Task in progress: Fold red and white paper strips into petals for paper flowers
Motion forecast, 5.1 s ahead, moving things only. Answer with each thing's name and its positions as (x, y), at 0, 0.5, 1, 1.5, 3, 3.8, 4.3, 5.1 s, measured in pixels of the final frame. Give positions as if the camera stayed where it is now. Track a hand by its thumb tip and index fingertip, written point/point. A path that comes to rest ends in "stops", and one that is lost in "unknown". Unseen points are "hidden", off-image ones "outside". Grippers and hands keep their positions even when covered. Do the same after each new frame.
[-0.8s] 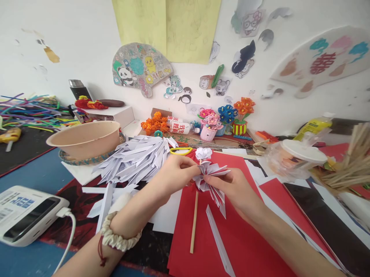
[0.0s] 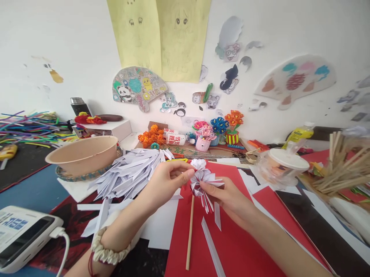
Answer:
red and white folded paper flower: (204, 184) (204, 185) (200, 180) (202, 180) (205, 173) (203, 176) (204, 173) (205, 173)
left hand: (197, 170)/(197, 176) (197, 174)/(196, 173) (185, 171)/(183, 184) (195, 168)/(197, 168) (198, 176)/(194, 179) (201, 177)/(199, 179) (202, 179)/(197, 180) (203, 174)/(196, 176)
right hand: (199, 182)/(192, 186) (200, 181)/(193, 179) (202, 178)/(193, 173) (202, 183)/(194, 175) (204, 177)/(202, 173) (201, 179)/(199, 181) (204, 176)/(200, 176) (203, 176)/(199, 178)

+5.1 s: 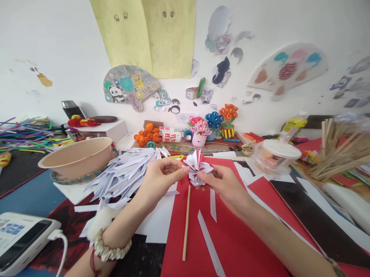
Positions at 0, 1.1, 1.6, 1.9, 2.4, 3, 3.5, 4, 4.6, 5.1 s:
red and white folded paper flower: (198, 168) (194, 173) (197, 173) (198, 174) (198, 174) (195, 175) stops
left hand: (195, 169)/(188, 171) (194, 181)/(189, 177) (193, 178)/(188, 180) (195, 177)/(188, 176) (195, 170)/(183, 179) (193, 177)/(188, 182) (192, 173)/(187, 181) (194, 173)/(190, 179) (194, 170)/(190, 175) (193, 176)/(187, 179)
right hand: (196, 171)/(193, 173) (192, 178)/(191, 174) (192, 179)/(192, 171) (192, 180)/(192, 174) (191, 183)/(193, 179) (191, 184)/(194, 180) (191, 176)/(194, 181) (192, 178)/(196, 181) (192, 181)/(196, 183) (192, 183)/(192, 182)

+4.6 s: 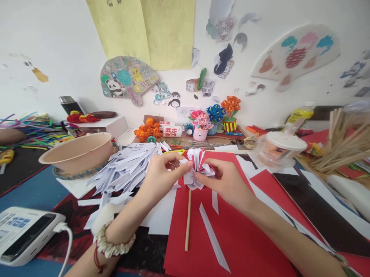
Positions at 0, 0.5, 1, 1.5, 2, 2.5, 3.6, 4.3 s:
left hand: (195, 164)/(191, 169) (194, 169)/(188, 172) (190, 171)/(188, 173) (190, 170)/(188, 173) (190, 175)/(190, 179) (195, 174)/(194, 176) (195, 177)/(189, 180) (194, 171)/(189, 178)
right hand: (193, 174)/(198, 176) (193, 176)/(193, 175) (194, 176)/(201, 179) (193, 179)/(196, 178) (193, 181)/(196, 181) (195, 179)/(197, 178) (194, 178)/(198, 180) (193, 174)/(196, 174)

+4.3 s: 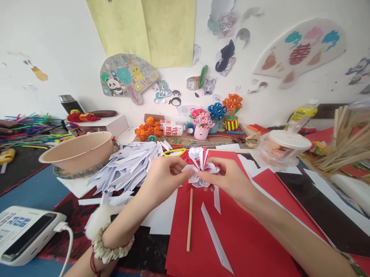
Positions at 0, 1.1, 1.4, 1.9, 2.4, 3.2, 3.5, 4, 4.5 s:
red and white folded paper flower: (201, 169) (211, 180) (199, 163) (201, 162) (204, 161) (201, 166) (201, 166) stops
left hand: (195, 170)/(190, 177) (203, 182)/(200, 179) (194, 162)/(192, 168) (197, 165)/(193, 171) (198, 165)/(195, 170) (202, 171)/(201, 177) (200, 164)/(198, 176) (199, 166)/(199, 180) (205, 166)/(200, 173)
right hand: (195, 173)/(197, 173) (205, 163)/(199, 179) (205, 181)/(193, 159) (198, 175)/(198, 165) (198, 172)/(207, 170) (200, 181)/(194, 170) (199, 178)/(195, 169) (199, 182)/(196, 170) (204, 179)/(194, 170)

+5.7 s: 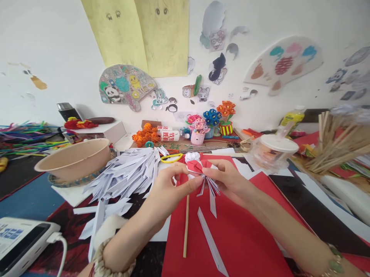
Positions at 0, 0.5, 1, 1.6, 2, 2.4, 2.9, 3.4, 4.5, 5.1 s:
red and white folded paper flower: (201, 175) (201, 177) (202, 176) (193, 180) (198, 171) stops
left hand: (206, 177)/(197, 184) (204, 174)/(204, 181) (204, 177)/(191, 191) (195, 167)/(196, 184) (193, 169)/(192, 174) (195, 171)/(194, 177) (192, 169)/(190, 176) (190, 172)/(188, 175) (192, 172)/(190, 173) (192, 173)/(190, 176)
right hand: (201, 171)/(195, 172) (201, 175)/(196, 176) (207, 169)/(198, 176) (204, 182)/(188, 183) (210, 169)/(196, 177) (209, 169)/(199, 176) (209, 166)/(201, 173) (206, 167)/(199, 171) (208, 167)/(202, 171) (207, 170)/(198, 170)

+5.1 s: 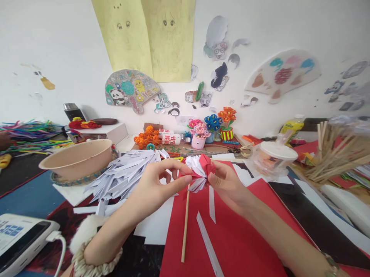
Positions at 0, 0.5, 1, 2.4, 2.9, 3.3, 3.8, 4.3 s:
red and white folded paper flower: (199, 172) (200, 171) (198, 172) (198, 175) (199, 175) (198, 177) (196, 180) (196, 180)
left hand: (193, 176)/(191, 179) (197, 178)/(193, 175) (192, 176)/(191, 177) (196, 173)/(193, 184) (202, 177)/(195, 184) (204, 180)/(196, 176) (199, 178)/(199, 181) (196, 179)/(200, 180)

